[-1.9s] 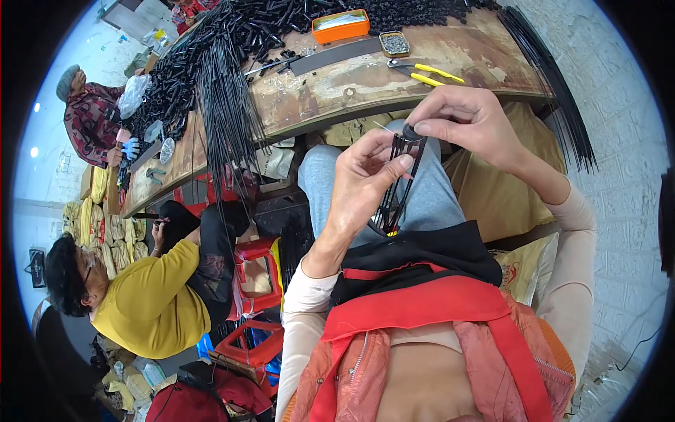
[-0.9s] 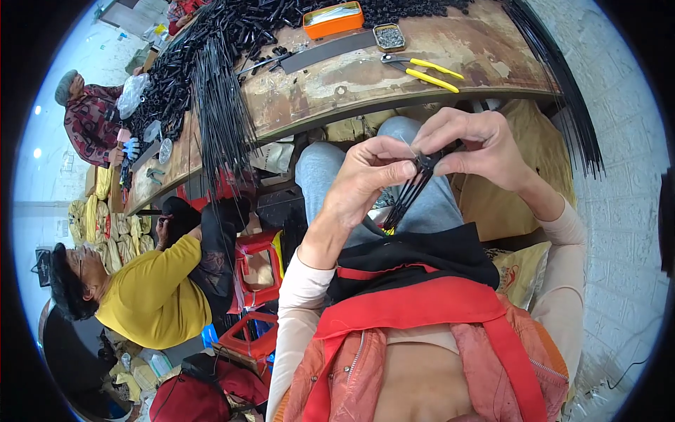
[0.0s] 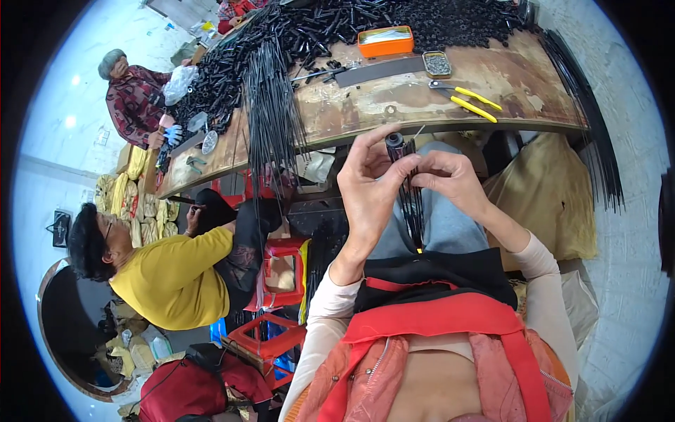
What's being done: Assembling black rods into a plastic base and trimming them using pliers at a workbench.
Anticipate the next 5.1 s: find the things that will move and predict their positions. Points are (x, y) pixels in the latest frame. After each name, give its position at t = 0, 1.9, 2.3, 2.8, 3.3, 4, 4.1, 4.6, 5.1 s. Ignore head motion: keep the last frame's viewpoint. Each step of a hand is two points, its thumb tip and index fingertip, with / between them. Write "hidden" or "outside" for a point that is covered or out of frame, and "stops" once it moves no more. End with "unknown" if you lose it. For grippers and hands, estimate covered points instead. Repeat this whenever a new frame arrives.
black rod assembly with plastic base: (406, 185) (381, 158) (385, 150) (385, 169) (391, 199) (397, 240) (394, 231) (392, 208) (378, 189)
yellow-handled pliers: (463, 97) (463, 97) (460, 93) (434, 168) (445, 186) (453, 250) (449, 241) (443, 218) (430, 185)
left hand: (415, 162)/(396, 129) (380, 136)/(381, 128) (390, 141)/(392, 142) (397, 164)/(398, 147) (409, 200)/(415, 176) (414, 254)/(427, 222) (413, 247)/(423, 211) (411, 225)/(422, 195) (395, 195)/(408, 172)
right hand: (416, 183)/(412, 175) (408, 175)/(411, 173) (468, 104)/(472, 87) (451, 177)/(424, 144) (465, 182)/(432, 153) (457, 290)/(448, 253) (460, 279)/(454, 239) (461, 243)/(457, 210) (455, 210)/(449, 176)

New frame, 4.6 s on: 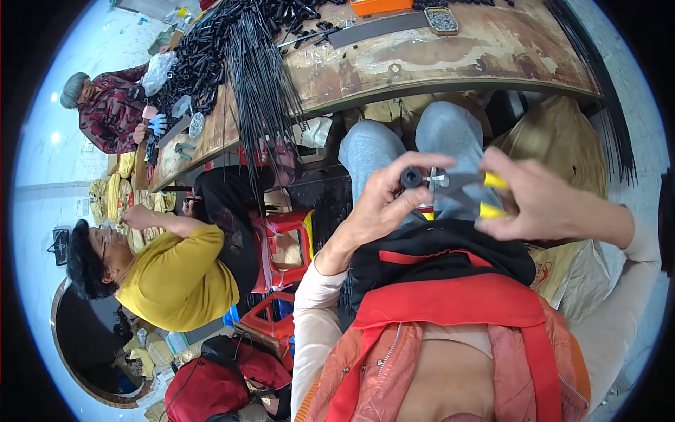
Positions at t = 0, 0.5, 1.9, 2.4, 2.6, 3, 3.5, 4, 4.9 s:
black rod assembly with plastic base: (412, 180) (394, 159) (400, 165) (373, 130) (373, 126) (378, 135) (388, 137) (398, 127) (411, 172)
yellow-handled pliers: (475, 191) (451, 152) (451, 154) (433, 18) (426, 19) outside outside outside (473, 158)
left hand: (437, 199)/(444, 163) (415, 165)/(426, 138) (415, 173)/(421, 159) (353, 114)/(372, 99) (368, 111)/(385, 101) (386, 127)/(395, 112) (398, 133)/(407, 120) (408, 123)/(416, 113) (397, 157)/(432, 134)
right hand: (491, 218)/(486, 181) (483, 180)/(475, 141) (466, 181)/(488, 188) (458, 30)/(448, 22) (453, 28)/(444, 21) (441, 12)/(445, 12) outside/(438, 1) (452, 8)/(449, 12) (443, 158)/(442, 140)

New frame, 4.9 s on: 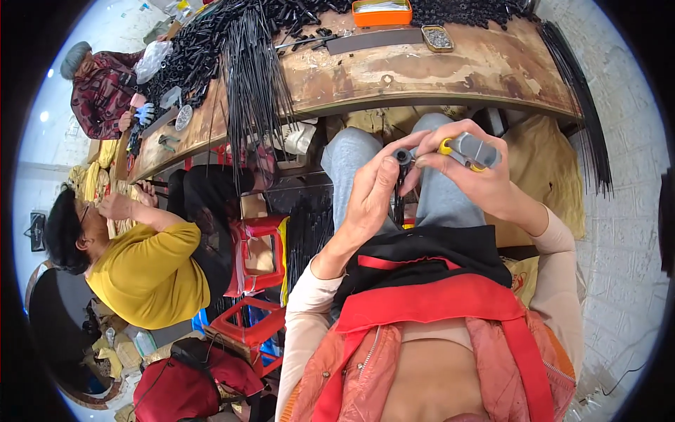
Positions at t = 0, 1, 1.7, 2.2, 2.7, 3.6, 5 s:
black rod assembly with plastic base: (401, 172) (408, 155) (381, 149) (397, 156) (394, 159) hidden hidden
yellow-handled pliers: (467, 152) (466, 158) (438, 140) (454, 167) (454, 171) (495, 64) (507, 74)
left hand: (391, 155)/(423, 139) (397, 142)/(422, 123) (365, 130)/(393, 106) (387, 140)/(414, 154) (384, 143)/(414, 155) (239, 233)/(241, 229) (399, 177)/(406, 168)
right hand: (431, 162)/(432, 145) (426, 155)/(437, 136) (438, 154)/(446, 157) (459, 181)/(444, 163) (456, 186)/(455, 187) (501, 67)/(502, 54) (565, 90)/(569, 92)

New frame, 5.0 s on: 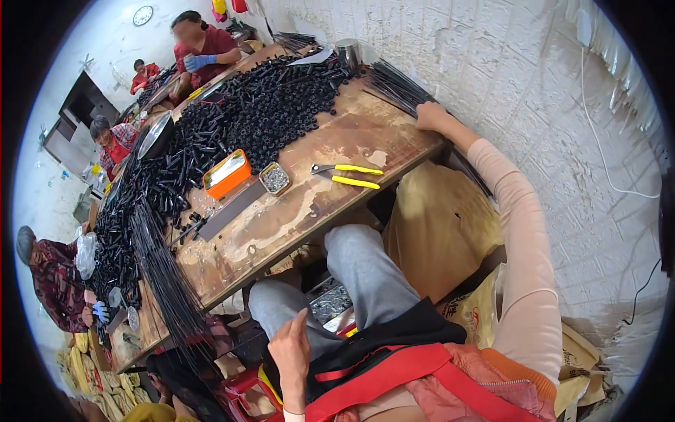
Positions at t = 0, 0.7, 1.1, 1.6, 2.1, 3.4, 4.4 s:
bunch of thin black hinged rods: (422, 102) (384, 67) (242, 152) (206, 254) (169, 287) (213, 257) (208, 261)
left hand: (301, 323)/(303, 314) (307, 322)/(308, 312) (258, 236)/(260, 209) (215, 280)/(233, 277) (175, 279)/(188, 272) (195, 274)/(201, 262) (208, 277)/(223, 262)
right hand: (418, 122)/(424, 119) (349, 41)/(366, 50) (217, 104)/(216, 124) (194, 248)/(202, 249) (212, 145)/(222, 165) (197, 229)/(204, 229) (197, 237)/(214, 245)

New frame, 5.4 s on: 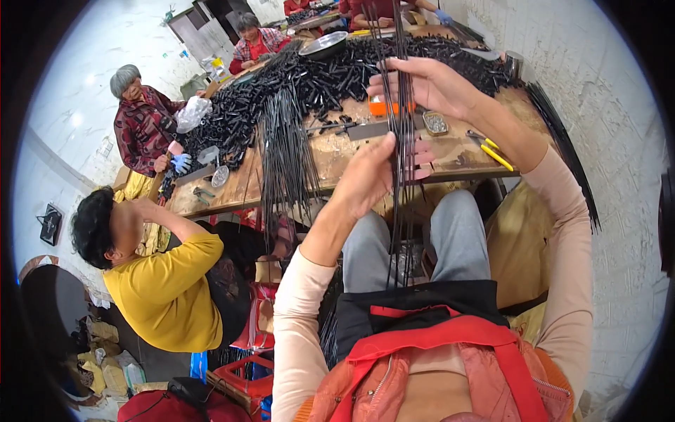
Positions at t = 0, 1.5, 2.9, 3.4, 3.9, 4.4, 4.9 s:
bunch of thin black hinged rods: (402, 142) (419, 172) (409, 181) (393, 169) (385, 142) (382, 131) (381, 146)
left hand: (390, 131)/(418, 138) (413, 164)/(431, 168) (373, 149)/(406, 154) (371, 155)/(376, 154) (386, 161)/(389, 149) (394, 160)/(389, 135) (381, 131)/(382, 119)
right hand: (396, 60)/(378, 71) (410, 106)/(390, 105) (404, 198)/(398, 193) (386, 184)/(382, 181) (396, 157)/(387, 150) (395, 98)/(393, 99) (418, 122)/(391, 107)

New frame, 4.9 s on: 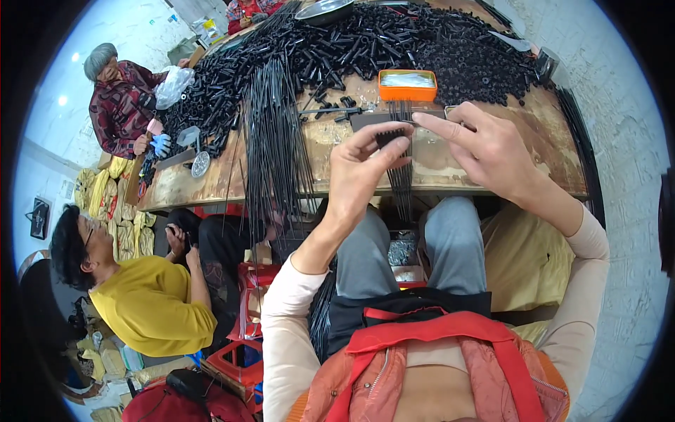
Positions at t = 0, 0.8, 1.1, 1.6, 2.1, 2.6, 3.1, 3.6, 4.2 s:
thin silver wire: hidden (420, 135) (411, 138) (417, 135) (411, 153) (396, 187) (401, 185) hidden hidden
left hand: (402, 144)/(405, 125) (398, 146)/(402, 130) (401, 151)/(405, 133) (402, 154)/(406, 133) (408, 207)/(416, 160) (412, 207)/(426, 159) (411, 205)/(424, 161) unknown
right hand: (453, 139)/(423, 117) (457, 151)/(436, 129) (448, 152)/(430, 133) (462, 150)/(442, 130) (450, 103)/(444, 93) (409, 82)/(409, 79) (420, 110)/(418, 107) (422, 113)/(414, 104) (411, 105)/(409, 100)

